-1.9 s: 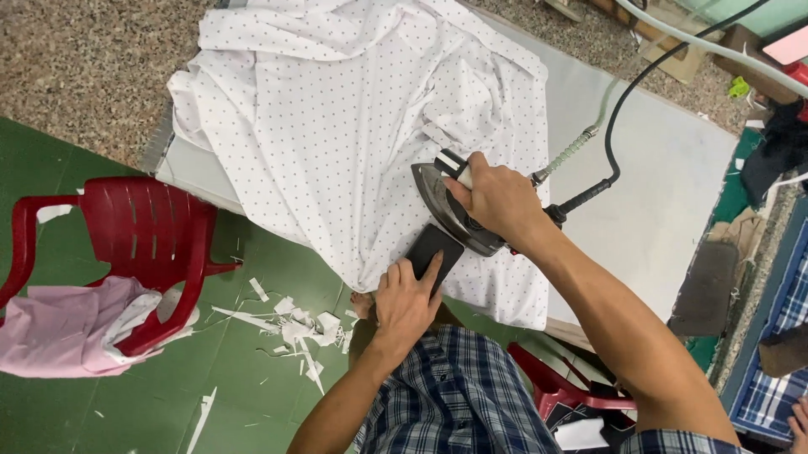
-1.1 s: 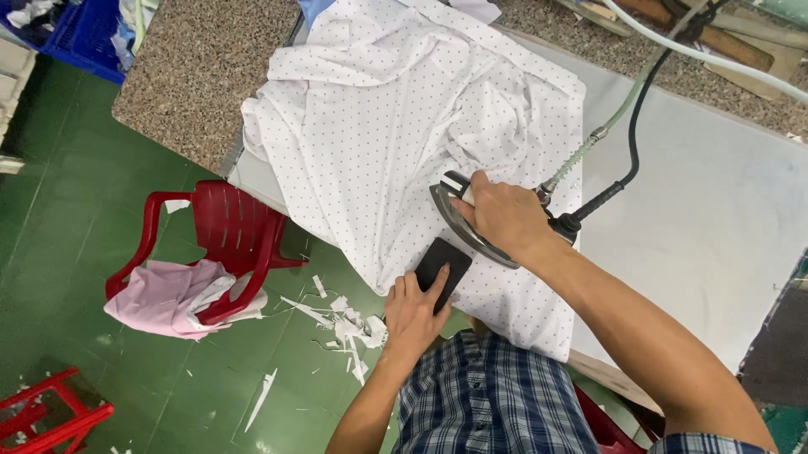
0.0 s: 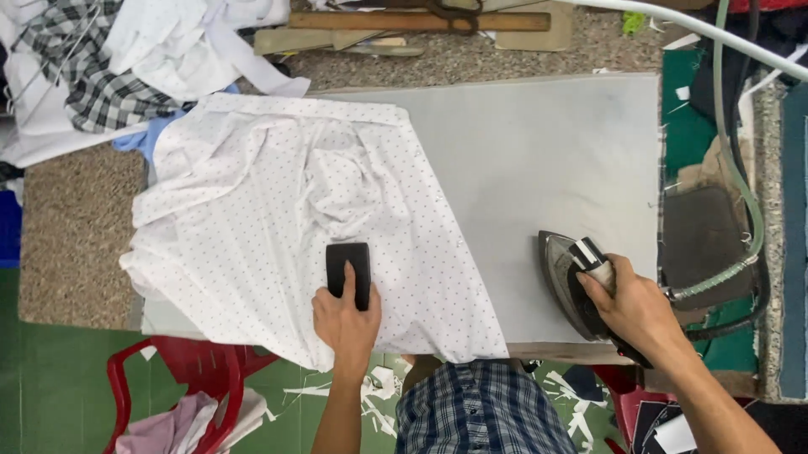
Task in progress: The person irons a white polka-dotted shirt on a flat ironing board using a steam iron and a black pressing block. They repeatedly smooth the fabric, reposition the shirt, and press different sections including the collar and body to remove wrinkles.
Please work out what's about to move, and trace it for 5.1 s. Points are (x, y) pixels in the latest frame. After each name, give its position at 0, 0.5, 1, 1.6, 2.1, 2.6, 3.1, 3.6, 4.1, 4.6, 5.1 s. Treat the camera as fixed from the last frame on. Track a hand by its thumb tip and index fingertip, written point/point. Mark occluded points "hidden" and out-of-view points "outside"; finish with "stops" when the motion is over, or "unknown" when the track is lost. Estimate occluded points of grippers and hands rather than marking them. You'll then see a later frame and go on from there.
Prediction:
white polka-dotted shirt: (309, 227) (309, 227) (309, 227) (320, 229) (295, 250) (271, 186) (278, 227) (270, 235) (242, 232) (180, 231) (171, 223)
steam iron: (583, 288) (581, 266) (496, 269) (481, 325) (481, 325) (481, 325) (481, 325) (558, 248) (583, 216) stops
black pressing block: (348, 275) (557, 175) (534, 147) stops
oval white-topped pressing pad: hidden hidden hidden hidden hidden outside outside outside outside (167, 379) (72, 304)
left hand: (371, 283)/(349, 263) (537, 199)/(551, 176) (252, 318)/(226, 300) (312, 353)/(298, 329) (406, 432)/(347, 375) (11, 298)/(19, 287) (243, 331)/(247, 324) (347, 338)/(341, 327) (316, 297)/(321, 285) (276, 292)/(276, 282) (120, 330)/(148, 292)
right hand: (583, 281)/(605, 266) (559, 270)/(578, 254) (558, 276)/(593, 254) (468, 348)/(486, 356) (429, 366)/(433, 340) (358, 232)/(391, 161) (408, 296)/(432, 271) (566, 208)/(590, 187) (450, 259)/(461, 248) (374, 324)/(407, 312) (181, 348)/(204, 292)

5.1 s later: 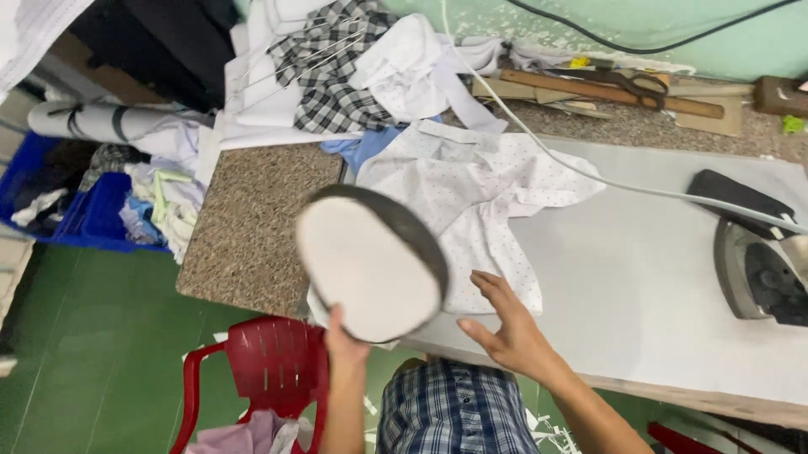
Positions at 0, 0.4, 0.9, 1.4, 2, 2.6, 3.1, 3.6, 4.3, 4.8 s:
white polka-dotted shirt: (467, 202) (467, 202) (484, 215) (462, 224) (720, 359) outside (609, 180) (593, 209) (599, 190) (593, 207)
steam iron: (764, 271) (764, 271) (786, 251) outside stops
oval white-topped pressing pad: (371, 264) (252, 228) stops
left hand: (341, 305)/(342, 278) (269, 256)/(265, 261) (556, 270)/(532, 259) (489, 327)/(486, 324) (374, 362)/(330, 339) outside (381, 259)/(402, 244) (387, 327)/(392, 297) (446, 211)/(434, 216) (398, 270)/(373, 262)
right hand: (461, 323)/(469, 276) (765, 267)/(765, 255) (792, 229)/outside (584, 169)/(574, 186) outside outside (722, 294)/(714, 310) (707, 328)/(718, 319) (694, 185)/(715, 150) (708, 302)/(746, 294)

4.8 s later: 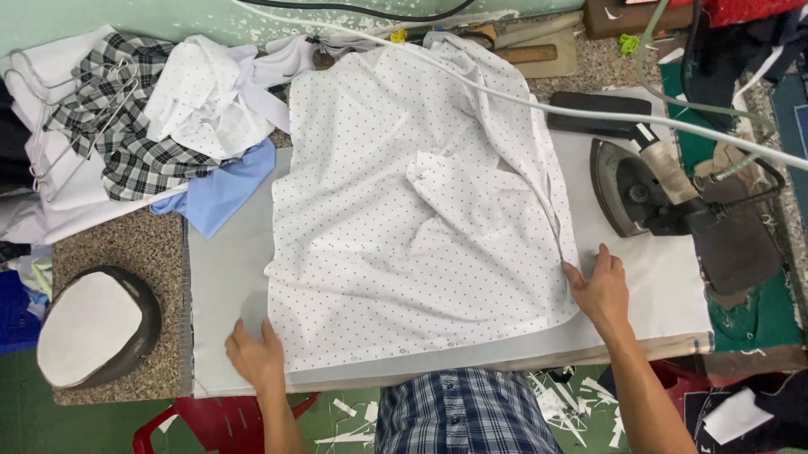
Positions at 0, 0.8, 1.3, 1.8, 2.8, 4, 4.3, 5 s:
white polka-dotted shirt: (417, 214) (416, 216) (419, 197) (406, 152) (436, 210) (427, 209) stops
left hand: (264, 322)/(237, 321) (284, 369)/(256, 375) (270, 288)/(268, 284) (152, 152)/(154, 140) (284, 335)/(288, 340) (332, 253)/(315, 230) (330, 321)/(309, 295) (391, 334)/(351, 312)
right hand: (567, 266)/(603, 245) (557, 285)/(575, 275) (539, 263)/(564, 269) (643, 81)/(663, 71) (608, 305)/(607, 282) (474, 247)/(479, 212) (516, 308)/(516, 272) (583, 138)/(569, 117)

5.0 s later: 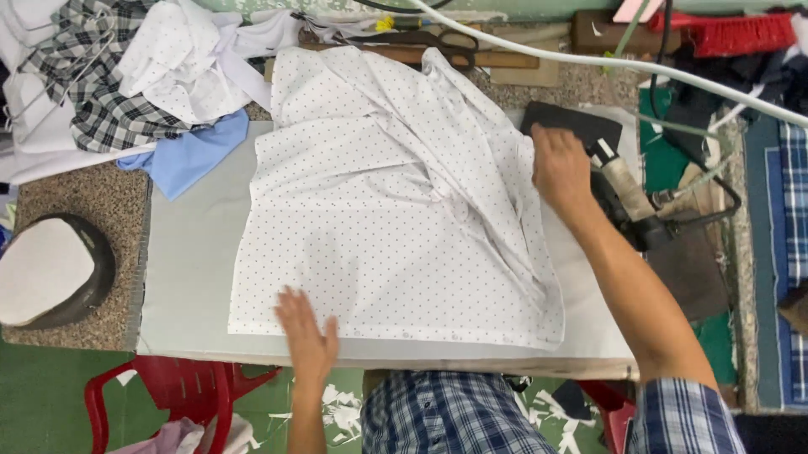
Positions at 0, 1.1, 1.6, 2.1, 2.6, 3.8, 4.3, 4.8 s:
steam iron: (621, 195) (613, 201) (630, 198) (346, 256) (245, 242) (421, 266) (327, 249) (284, 232)
black pressing block: (574, 130) (348, 343) (265, 401) (255, 339) (248, 328) (243, 262) (232, 260) (231, 262)
left hand: (332, 315)/(297, 289) (332, 344)/(359, 309) (228, 412)/(268, 377) (268, 342)/(242, 322) (260, 333)/(231, 312) (264, 259)/(236, 243) (235, 261)/(222, 246) (239, 260)/(219, 249)
right hand: (547, 149)/(536, 126) (616, 239)/(646, 208) (624, 182)/(639, 179) (306, 269)/(331, 250) (189, 249)/(216, 228) (458, 300)/(433, 260) (289, 247)/(310, 224) (238, 224)/(266, 216)

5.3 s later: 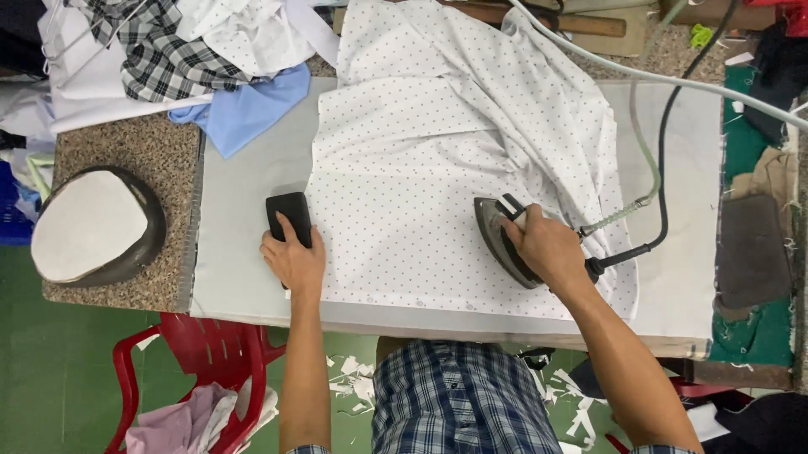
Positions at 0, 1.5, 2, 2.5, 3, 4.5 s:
steam iron: (515, 242) (374, 249) (344, 216) (488, 231) (533, 240) (485, 269)
black pressing block: (290, 233) (441, 357) (321, 287) (365, 213) (364, 215) (294, 266)
left hand: (313, 226)/(280, 214) (465, 361)/(433, 345) (343, 296)/(316, 274) (381, 231)/(387, 207) (381, 226)/(374, 198) (332, 270)/(287, 248)
right hand: (503, 223)/(530, 228) (338, 263)/(359, 237) (307, 216)/(334, 203) (470, 214)/(493, 221) (543, 281)/(547, 245) (466, 294)/(481, 279)

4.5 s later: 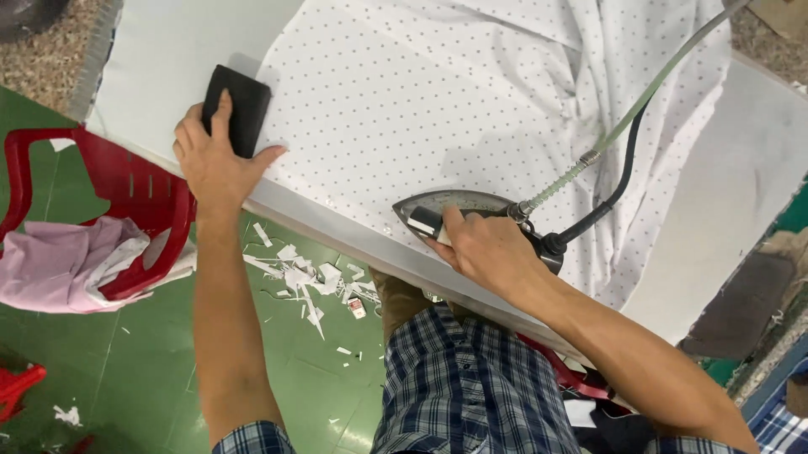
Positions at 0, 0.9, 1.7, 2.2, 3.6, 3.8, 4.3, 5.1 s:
white polka-dotted shirt: (486, 113) (486, 113) (486, 113) (486, 113) (486, 113) (486, 113) (486, 113) (478, 47)
steam iron: (467, 224) (502, 250) (317, 55) (453, 153) (706, 245) stops
black pressing block: (230, 124) (359, 150) (228, 125) (312, 91) (204, 68) (159, 55) (155, 63) (155, 63)
oval white-topped pressing pad: (25, 13) (25, 13) (25, 13) (25, 13) (25, 13) (25, 13) outside (409, 272)
left hand: (282, 149)/(226, 94) (383, 171)/(383, 130) (255, 135)/(229, 95) (337, 117)/(344, 74) (223, 94)/(210, 39) (162, 79)/(149, 33) outside (372, 283)/(361, 250)
right hand: (433, 246)/(457, 235) (571, 294)/(527, 249) (257, 15)/(295, 16) (442, 118)/(468, 141) (508, 238)/(555, 217) (434, 246)/(463, 230) (462, 341)/(484, 338) (595, 39)/(630, 93)

